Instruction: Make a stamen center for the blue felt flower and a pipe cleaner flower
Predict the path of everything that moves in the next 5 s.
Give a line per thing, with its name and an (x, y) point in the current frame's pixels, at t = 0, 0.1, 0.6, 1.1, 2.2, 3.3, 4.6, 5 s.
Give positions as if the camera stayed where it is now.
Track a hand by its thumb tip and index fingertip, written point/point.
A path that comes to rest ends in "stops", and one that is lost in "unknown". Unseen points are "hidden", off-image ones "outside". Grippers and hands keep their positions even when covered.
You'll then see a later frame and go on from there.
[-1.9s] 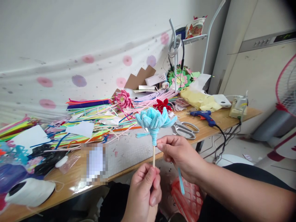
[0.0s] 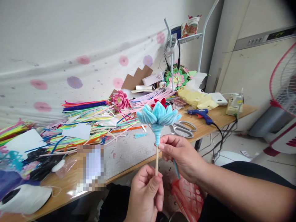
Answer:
light blue flower on a wooden stick: (158, 121) (157, 121) (160, 123) (158, 122) (160, 120) (156, 122) (152, 125) (156, 124)
light blue pipe cleaner: (175, 166) (176, 166) (157, 144) (157, 146) (158, 145) (156, 146) (155, 156) (155, 153)
left hand: (158, 174)/(161, 178) (157, 174)/(162, 182) (155, 169)/(157, 181) (155, 169)/(155, 183) (154, 167)/(157, 180) (156, 168)/(162, 176) (155, 173)/(165, 190) (154, 171)/(160, 184)
right hand: (157, 145)/(159, 146) (157, 146)/(160, 147) (155, 148)/(162, 152) (154, 150)/(159, 152) (157, 147)/(160, 151) (156, 150)/(159, 152) (156, 163)/(156, 165) (155, 161)/(158, 162)

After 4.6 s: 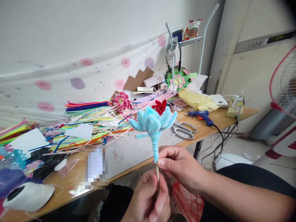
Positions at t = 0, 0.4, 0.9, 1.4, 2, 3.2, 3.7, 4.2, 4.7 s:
left hand: (157, 172)/(166, 188) (155, 171)/(161, 183) (158, 171)/(163, 182) (156, 168)/(160, 180) (157, 173)/(165, 189) (157, 163)/(165, 175) (153, 160)/(158, 168) (155, 162)/(162, 174) (155, 163)/(162, 174)
right hand: (157, 162)/(158, 164) (156, 160)/(159, 162) (157, 160)/(160, 163) (156, 161)/(161, 164) (156, 170)/(158, 171) (157, 156)/(163, 163) (158, 156)/(154, 158) (154, 163)/(160, 165) (156, 163)/(159, 164)

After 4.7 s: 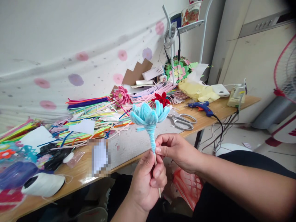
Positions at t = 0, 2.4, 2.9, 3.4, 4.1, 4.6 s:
light blue flower on a wooden stick: (150, 120) (122, 118) (126, 117) (128, 117) (129, 116) (125, 117)
light blue pipe cleaner: (153, 144) (131, 141) (135, 141) stops
blue hot glue gun: (202, 107) (196, 114) (172, 148) (173, 149) (191, 122) (199, 106)
left hand: (154, 152)/(160, 161) (133, 150)/(139, 153) (136, 150)/(139, 155) (136, 149)/(140, 158) (137, 149)/(142, 155) (135, 145)/(138, 152)
right hand: (153, 151)/(156, 152) (188, 126)/(188, 122) (172, 157)/(169, 157) (173, 156)/(172, 158) (182, 130)/(183, 124) (200, 100)/(200, 103)

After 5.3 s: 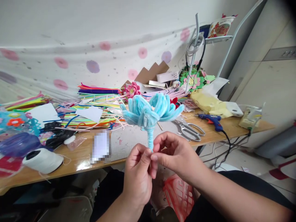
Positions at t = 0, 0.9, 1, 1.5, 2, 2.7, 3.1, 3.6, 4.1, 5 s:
light blue flower on a wooden stick: (151, 117) (153, 113) (152, 113) (154, 115) (154, 115) (145, 112) (126, 107) (66, 100) (38, 108) (54, 101)
light blue pipe cleaner: (151, 143) (154, 143) (153, 143) (155, 143) (154, 145) (147, 138) (131, 131) (81, 125) (59, 130) (70, 119)
left hand: (150, 148)/(146, 160) (154, 148)/(154, 161) (152, 147)/(153, 159) (153, 149)/(151, 163) (152, 148)/(156, 162) (148, 148)/(149, 153) (135, 144)/(135, 141) (94, 138)/(93, 134) (73, 139)/(73, 137) (81, 125)/(81, 125)
right hand: (150, 160)/(157, 147) (162, 149)/(159, 153) (160, 154)/(160, 154) (157, 151)/(158, 157) (156, 154)/(157, 156) (171, 140)/(174, 148) (171, 145)/(170, 149) (166, 147)/(170, 151) (158, 148)/(157, 154) (145, 137)/(150, 141)

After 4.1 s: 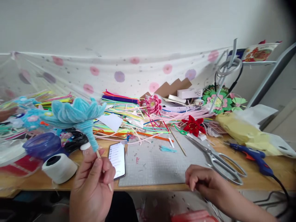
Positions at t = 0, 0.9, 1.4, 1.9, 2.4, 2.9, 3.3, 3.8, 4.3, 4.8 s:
light blue flower on a wooden stick: (80, 117) (92, 109) (97, 95) (94, 102) (95, 103) (95, 104) (96, 105) (97, 103) (175, 107) (203, 142)
light blue pipe cleaner: (92, 143) (101, 129) (101, 110) (99, 116) (100, 117) (100, 117) (100, 118) (101, 116) (168, 134) (199, 166)
long light blue pipe cleaner: hidden hidden hidden hidden hidden hidden hidden (139, 103) (187, 199) (197, 195)
left hand: (104, 158)/(103, 153) (111, 139)/(109, 138) (106, 118)/(105, 116) (103, 123)/(103, 121) (104, 123)/(104, 122) (103, 124)/(104, 123) (103, 124)/(104, 123) (105, 123)/(106, 122) (166, 151)/(166, 155) (203, 183)/(200, 195)
right hand: (193, 185)/(194, 196) (177, 167)/(184, 174) (148, 115)/(149, 118) (131, 105)/(132, 104) unknown

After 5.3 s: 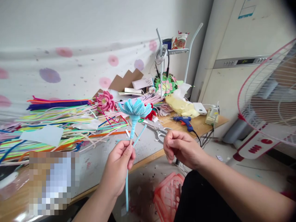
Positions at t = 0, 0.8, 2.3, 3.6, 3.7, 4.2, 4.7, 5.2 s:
light blue flower on a wooden stick: (135, 113) (155, 105) (147, 106) (147, 106) (147, 105) (145, 104) (147, 104) (148, 104)
light blue pipe cleaner: (132, 133) (150, 118) (144, 120) (144, 121) (144, 120) (143, 119) (144, 120) (145, 121)
blue hot glue gun: (185, 121) (185, 121) (170, 134) (168, 133) (179, 130) (183, 119) (169, 117) (169, 117)
long light blue pipe cleaner: (127, 174) (140, 147) (135, 151) stops
left hand: (134, 144)/(134, 150) (149, 126)/(148, 131) (144, 129)/(144, 134) (144, 130)/(144, 134) (144, 129)/(143, 133) (143, 129)/(143, 133) (144, 129)/(143, 133) (144, 130)/(145, 134)
right hand: (166, 142)/(170, 146) (172, 142)/(171, 143) (163, 137)/(164, 139) (165, 140)/(166, 139) (171, 135)/(171, 131) (183, 119)/(187, 124) (147, 118)/(148, 121) (146, 117)/(149, 121)

